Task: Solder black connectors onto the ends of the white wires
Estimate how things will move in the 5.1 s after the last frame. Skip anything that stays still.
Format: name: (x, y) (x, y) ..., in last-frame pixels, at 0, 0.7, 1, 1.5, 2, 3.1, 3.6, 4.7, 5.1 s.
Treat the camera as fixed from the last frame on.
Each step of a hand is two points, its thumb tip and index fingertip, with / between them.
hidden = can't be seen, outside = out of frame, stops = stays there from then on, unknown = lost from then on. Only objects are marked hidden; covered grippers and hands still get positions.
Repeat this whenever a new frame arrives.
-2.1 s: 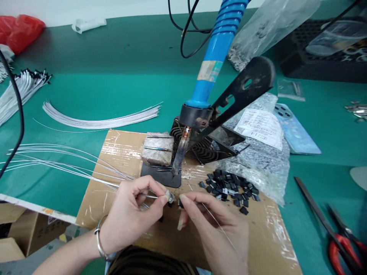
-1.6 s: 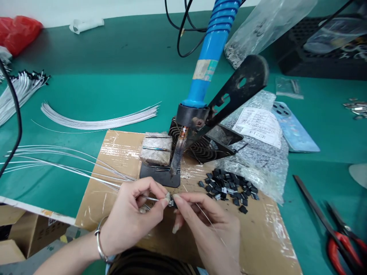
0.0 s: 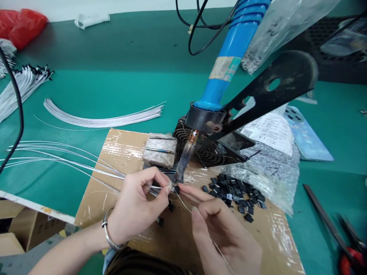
left hand: (168, 188)/(167, 193) (168, 184)/(169, 189) (167, 182)/(168, 186) (169, 181)/(170, 186) (168, 180)/(169, 185) (168, 181)/(168, 186) stops
right hand: (193, 204)/(191, 225) (196, 198)/(195, 219) (195, 196)/(195, 216) (195, 196)/(195, 217) (195, 195)/(195, 216) (193, 195)/(194, 215) stops

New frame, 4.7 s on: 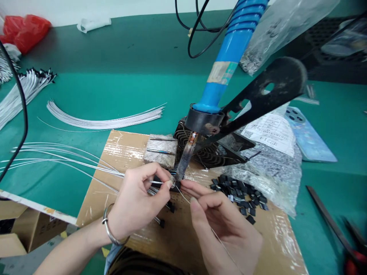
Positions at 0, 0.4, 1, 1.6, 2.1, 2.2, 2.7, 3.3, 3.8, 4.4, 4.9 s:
right hand: (193, 196)/(193, 216) (192, 196)/(193, 216) (191, 196)/(191, 215) (193, 198)/(193, 216) (187, 199)/(190, 216) (186, 200)/(189, 214) (186, 199)/(188, 214) (186, 200)/(188, 215) (185, 200)/(188, 215) stops

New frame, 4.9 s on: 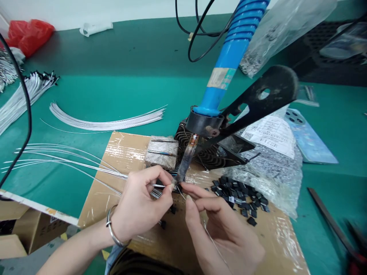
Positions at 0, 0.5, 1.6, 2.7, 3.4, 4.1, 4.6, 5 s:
small black connector: (179, 187) (179, 188) (168, 198) hidden hidden hidden hidden hidden
thin silver solder wire: (204, 227) (204, 227) (283, 239) (290, 253) (291, 253) (249, 252) (219, 252) (217, 248)
pair of white wires: hidden hidden hidden hidden hidden (67, 142) (101, 171) (100, 175)
left hand: (170, 187)/(171, 193) (168, 187)/(171, 194) (160, 195)/(168, 198) (132, 126)/(132, 131) (130, 127)/(130, 132) (108, 156)/(108, 165) (137, 203)/(129, 208) (138, 202)/(133, 209)
right hand: (187, 198)/(187, 213) (188, 198)/(188, 213) (255, 205)/(262, 218) (249, 202)/(260, 216) (250, 203)/(260, 215) unknown

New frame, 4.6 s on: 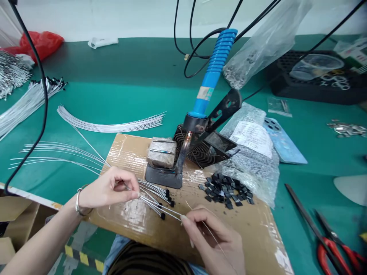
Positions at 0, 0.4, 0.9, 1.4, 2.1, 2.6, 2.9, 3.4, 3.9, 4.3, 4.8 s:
thin silver solder wire: (211, 233) (210, 231) (203, 234) (216, 217) (204, 223) (202, 220) (204, 217) (202, 218) stops
pair of white wires: (109, 166) (107, 170) (100, 172) (102, 173) (102, 173) (102, 173) (102, 173) (102, 173) (100, 175) (100, 180) (100, 179)
left hand: (140, 195)/(133, 200) (142, 194)/(136, 201) (165, 214)/(170, 215) (169, 201)/(165, 208) (171, 199)/(165, 205) (170, 200)/(165, 207) (170, 202)/(165, 209) (168, 198)/(164, 205) (169, 195)/(165, 203) stops
right hand: (182, 214)/(185, 233) (180, 211)/(183, 229) (178, 213)/(177, 226) (223, 206)/(188, 201) (177, 200)/(170, 200) (178, 202)/(171, 207) (177, 201)/(172, 209) (179, 200)/(171, 205) (179, 198)/(171, 199) (177, 200)/(171, 199) (177, 199)/(171, 203)

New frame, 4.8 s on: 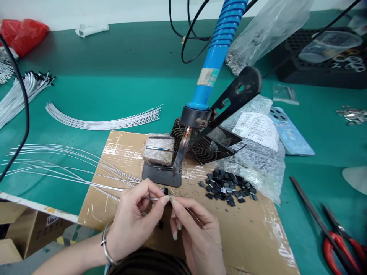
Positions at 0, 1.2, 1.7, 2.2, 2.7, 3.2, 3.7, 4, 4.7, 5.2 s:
thin silver solder wire: (202, 225) (206, 221) (204, 222) (201, 226) (237, 226) (243, 228) (216, 227) (211, 229) stops
small black connector: hidden hidden hidden (210, 196) (210, 197) (213, 201) (179, 198) (174, 197) stops
left hand: (164, 196)/(161, 205) (164, 201)/(164, 213) (165, 198)/(163, 209) (165, 196)/(163, 207) (163, 193)/(165, 200) (162, 191)/(164, 197) (164, 195)/(164, 203) (168, 197)/(165, 205) (169, 198)/(166, 205) (167, 196)/(164, 203)
right hand: (175, 202)/(169, 205) (176, 203)/(173, 214) (178, 203)/(171, 210) (176, 202)/(167, 203) (209, 198)/(213, 196) (213, 198)/(211, 195) (181, 192)/(179, 194) (176, 193)/(173, 198) stops

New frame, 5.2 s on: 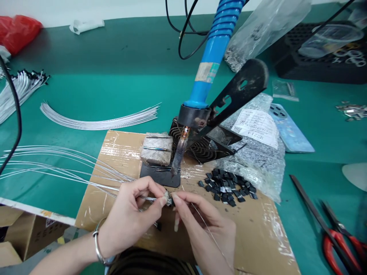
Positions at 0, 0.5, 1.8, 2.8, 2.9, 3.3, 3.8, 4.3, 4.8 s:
thin silver solder wire: (209, 230) (208, 219) (204, 213) (203, 212) (203, 213) (202, 212) (203, 213) stops
pair of white wires: (88, 183) (89, 180) (92, 169) stops
small black connector: (171, 199) (173, 196) (174, 177) stops
left hand: (166, 198)/(163, 204) (166, 193)/(165, 199) (166, 177)/(165, 180) stops
right hand: (174, 194)/(170, 197) (199, 196)/(182, 183) (188, 188)/(192, 206) (189, 187)/(192, 205) (189, 187)/(192, 205) (188, 188)/(192, 206) stops

